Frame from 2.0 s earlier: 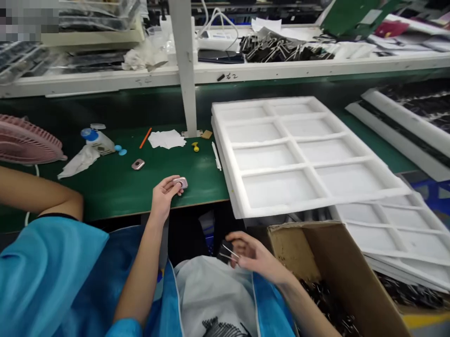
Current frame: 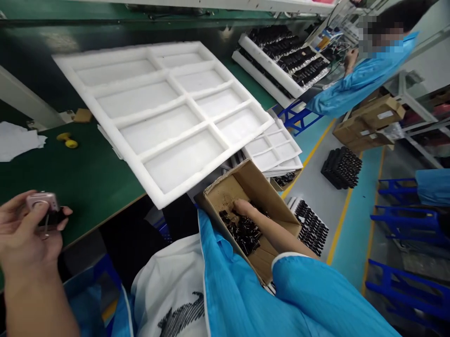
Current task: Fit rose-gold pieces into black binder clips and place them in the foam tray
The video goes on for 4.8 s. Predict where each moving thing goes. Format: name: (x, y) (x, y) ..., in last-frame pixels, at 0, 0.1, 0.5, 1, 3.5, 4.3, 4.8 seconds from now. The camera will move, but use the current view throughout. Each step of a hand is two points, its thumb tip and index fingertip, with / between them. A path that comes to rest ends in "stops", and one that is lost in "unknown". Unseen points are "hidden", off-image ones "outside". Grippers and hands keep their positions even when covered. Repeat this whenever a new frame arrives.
rose-gold piece: hidden (45, 205) (45, 215) (17, 238) hidden hidden hidden
black binder clip: hidden (55, 221) (45, 233) (17, 255) hidden hidden hidden
black binder clip: hidden hidden (201, 246) (51, 243) hidden hidden hidden
right hand: (233, 206)/(236, 207) (238, 199)/(240, 202) (195, 232)/(205, 243) (53, 253)/(77, 237) unknown

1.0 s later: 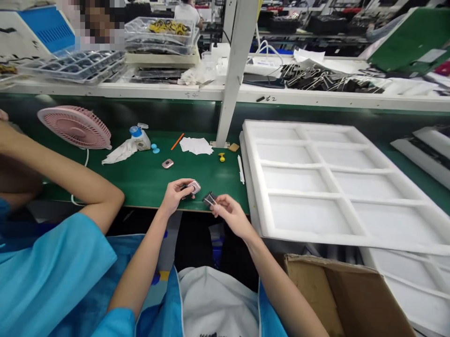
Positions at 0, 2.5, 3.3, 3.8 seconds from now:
rose-gold piece: (167, 163) (165, 168) (165, 169) (176, 182)
left hand: (195, 188)/(195, 182) (171, 170)/(169, 165) (169, 169)/(169, 166) (181, 183)/(180, 182)
right hand: (213, 207)/(214, 206) outside outside outside

